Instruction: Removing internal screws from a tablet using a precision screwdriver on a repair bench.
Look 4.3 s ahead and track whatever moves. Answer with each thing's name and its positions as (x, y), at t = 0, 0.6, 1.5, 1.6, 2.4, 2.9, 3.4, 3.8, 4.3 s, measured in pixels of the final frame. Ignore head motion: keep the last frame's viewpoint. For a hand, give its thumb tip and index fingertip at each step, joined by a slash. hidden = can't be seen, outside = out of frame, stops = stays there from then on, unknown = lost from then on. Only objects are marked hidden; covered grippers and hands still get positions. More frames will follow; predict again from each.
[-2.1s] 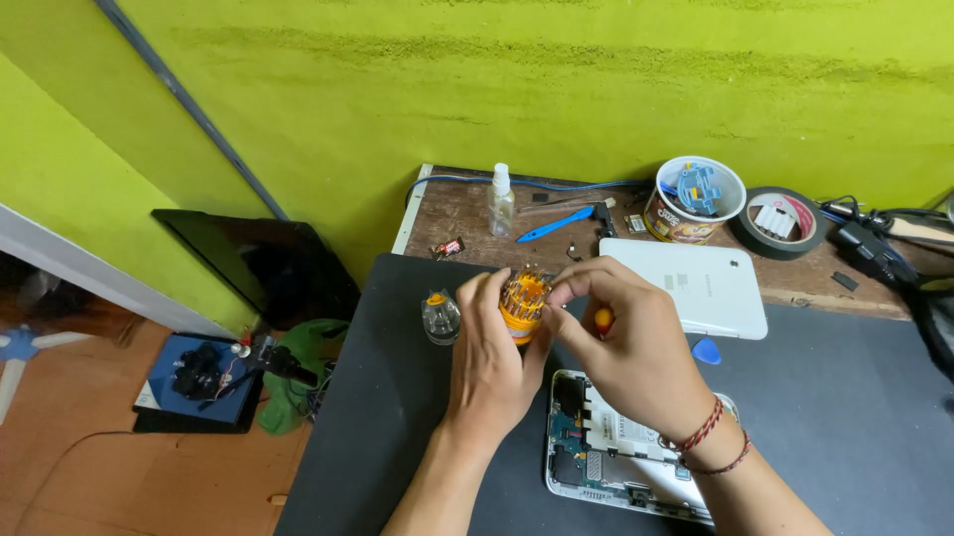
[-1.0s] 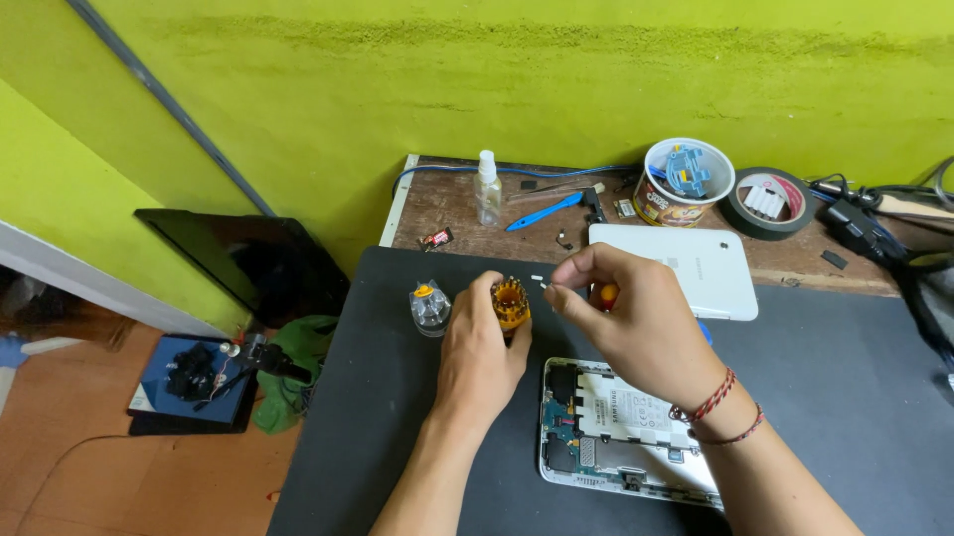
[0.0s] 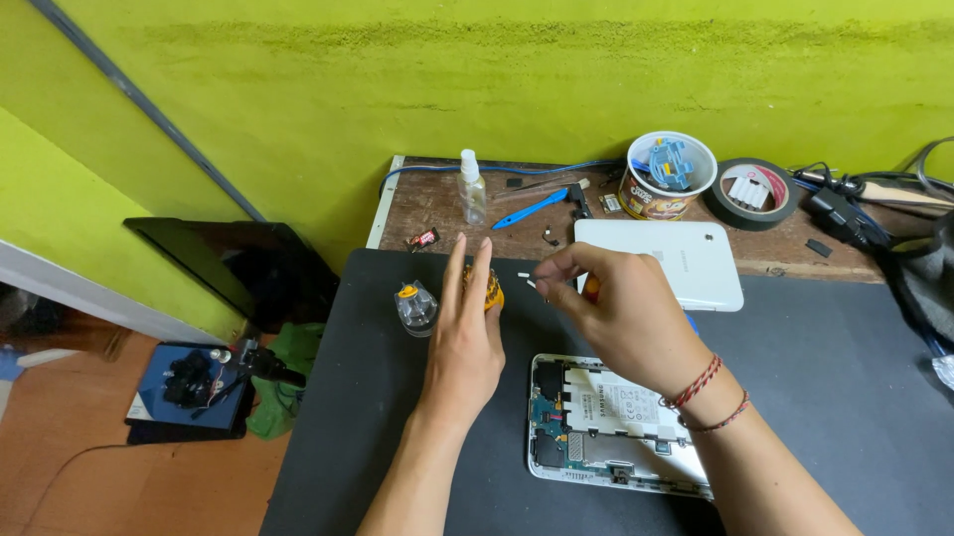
red and yellow precision screwdriver: (592, 287) (590, 308) (683, 360) (679, 373) (671, 380) (671, 376) (681, 374) (700, 343) (700, 345)
small metal screwdriver bit: (535, 278) (556, 311) (586, 358) (608, 357) (617, 366) (603, 362) (616, 364) (637, 352) (653, 368)
left hand: (494, 308)/(488, 239) (533, 322)/(543, 326) (615, 362)/(623, 350) (610, 353)/(626, 348) (615, 364)/(632, 359) (623, 382)/(625, 349) (614, 367)/(614, 371) (618, 373)/(598, 327) (615, 393)/(622, 377)
right hand: (549, 283)/(542, 278) (534, 316)/(530, 312) (683, 371)/(675, 346) (674, 379)/(664, 357) (665, 382)/(651, 365) (657, 388)/(657, 368) (670, 381)/(684, 374) (710, 339)/(702, 318) (696, 349)/(715, 305)

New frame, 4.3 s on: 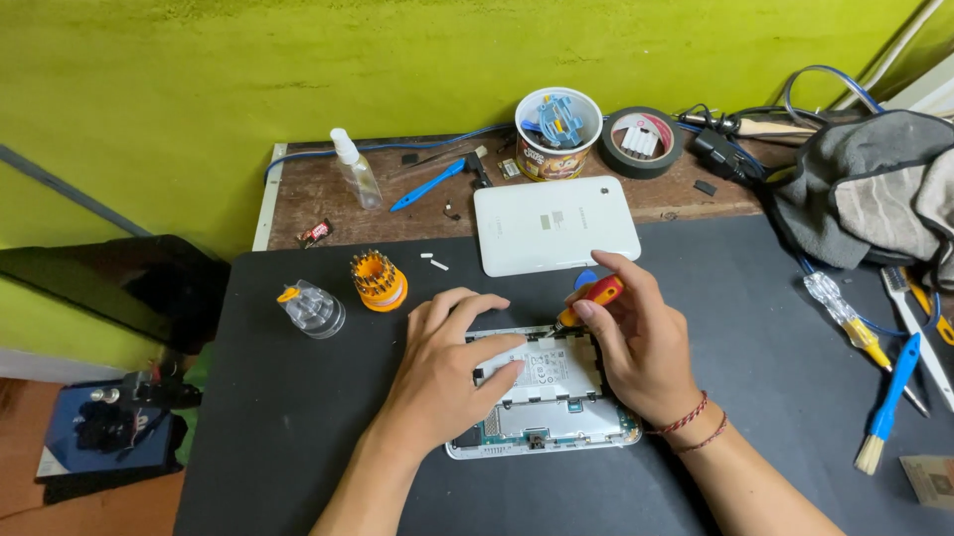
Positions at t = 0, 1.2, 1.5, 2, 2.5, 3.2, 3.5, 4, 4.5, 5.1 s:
red and yellow precision screwdriver: (589, 302) (570, 311) (564, 309) (549, 306) stops
small metal screwdriver bit: (549, 332) (535, 336) (530, 336) hidden hidden hidden hidden hidden hidden hidden
right hand: (585, 307)/(598, 261) (567, 313)/(573, 273) (548, 311)/(557, 272) (550, 312)/(556, 277) (551, 310)/(543, 278) (563, 298)/(550, 279) (555, 307)/(546, 286) (559, 310)/(549, 281) (552, 317)/(557, 289) (561, 312)/(548, 287)

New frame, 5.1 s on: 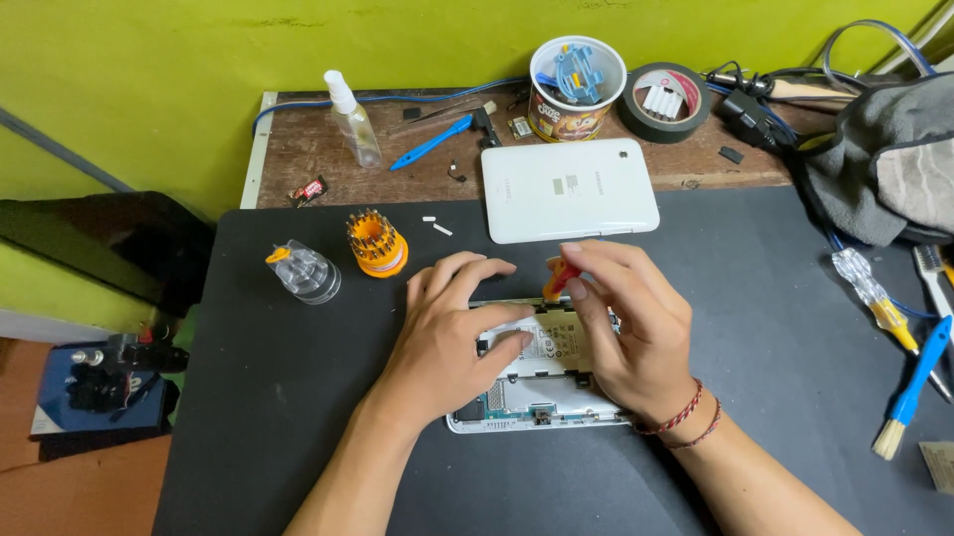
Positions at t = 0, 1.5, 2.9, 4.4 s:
red and yellow precision screwdriver: (560, 277) (569, 277) (641, 261) (630, 263)
right hand: (579, 282)/(567, 253) (586, 283)/(581, 246) (651, 257)/(667, 216) (635, 259)/(650, 225)

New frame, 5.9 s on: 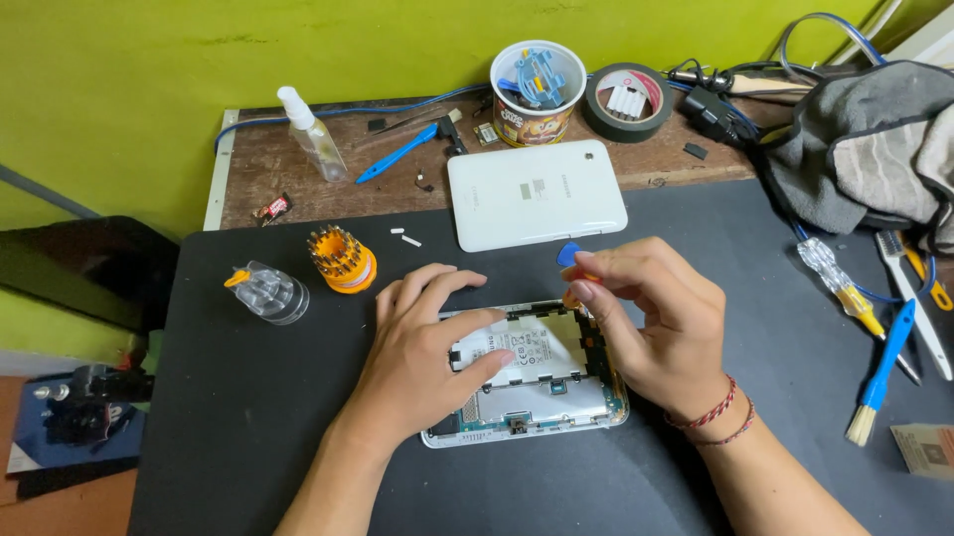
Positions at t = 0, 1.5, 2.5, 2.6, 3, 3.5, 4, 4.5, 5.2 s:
red and yellow precision screwdriver: (577, 289) (585, 289) (593, 277) (582, 286) (592, 275) (586, 273) (591, 274) (590, 280) (596, 275)
right hand: (576, 282)/(580, 259) (598, 278)/(587, 267) (573, 287)/(583, 253) (589, 268)/(586, 251) (572, 280)/(598, 260) (602, 269)/(597, 245) (601, 277)/(599, 247) (572, 290)/(597, 262) (577, 287)/(601, 266)

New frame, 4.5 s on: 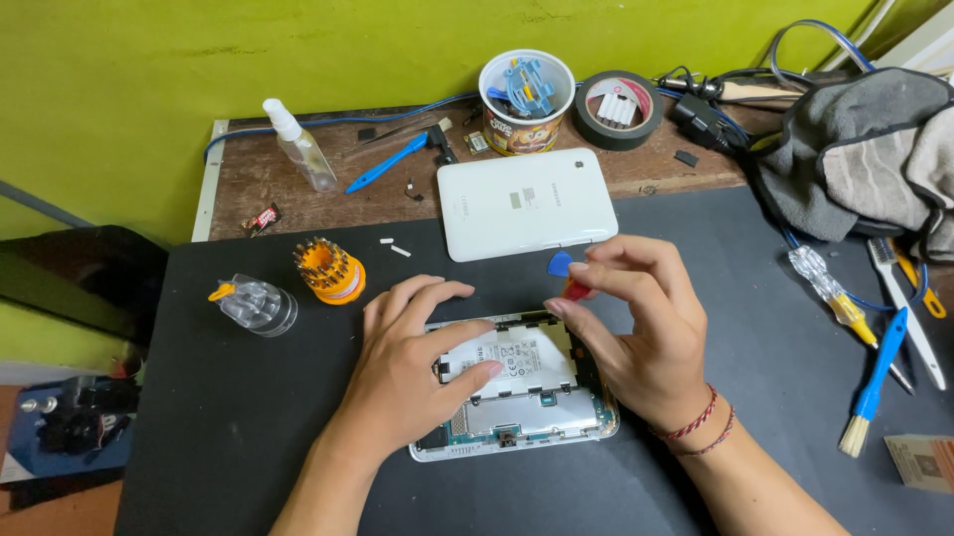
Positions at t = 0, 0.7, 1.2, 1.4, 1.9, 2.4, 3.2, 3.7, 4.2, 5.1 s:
red and yellow precision screwdriver: (574, 292) (580, 287) (573, 293) (570, 289) (571, 285) (585, 285) (571, 285) (561, 286) (541, 303) (465, 302)
left hand: (494, 368)/(492, 331) (495, 367)/(494, 331) (495, 367)/(494, 334) (496, 369)/(494, 333) (496, 368)/(494, 332) (495, 367)/(494, 331) (495, 365)/(494, 332) (496, 366)/(494, 331) (481, 376)/(465, 302) (449, 369)/(437, 324)
right hand: (556, 302)/(580, 274) (562, 299)/(584, 279) (569, 287)/(576, 269) (584, 284)/(577, 262) (561, 297)/(569, 267) (587, 285)/(603, 272) (578, 291)/(572, 256) (560, 291)/(567, 262) (537, 314)/(570, 286) (479, 302)/(476, 272)

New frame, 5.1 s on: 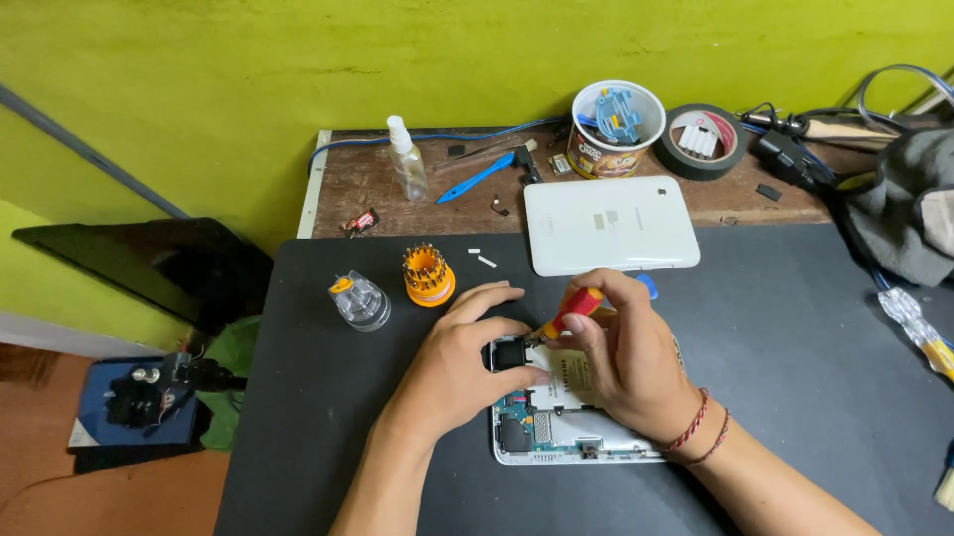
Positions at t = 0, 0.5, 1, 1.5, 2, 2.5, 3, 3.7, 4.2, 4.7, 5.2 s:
red and yellow precision screwdriver: (568, 314) (559, 321) (557, 323) (548, 326) (561, 328) (561, 334) (539, 328) (536, 322) (535, 325) (542, 317) (536, 323)
right hand: (582, 316)/(581, 287) (561, 322)/(568, 295) (560, 325)/(565, 301) (546, 331)/(549, 303) (539, 334)/(573, 308) (535, 339)/(577, 316) (537, 335)/(534, 299) (534, 322)/(537, 304) (544, 315)/(523, 308) (545, 312)/(533, 298) (543, 312)/(524, 307)

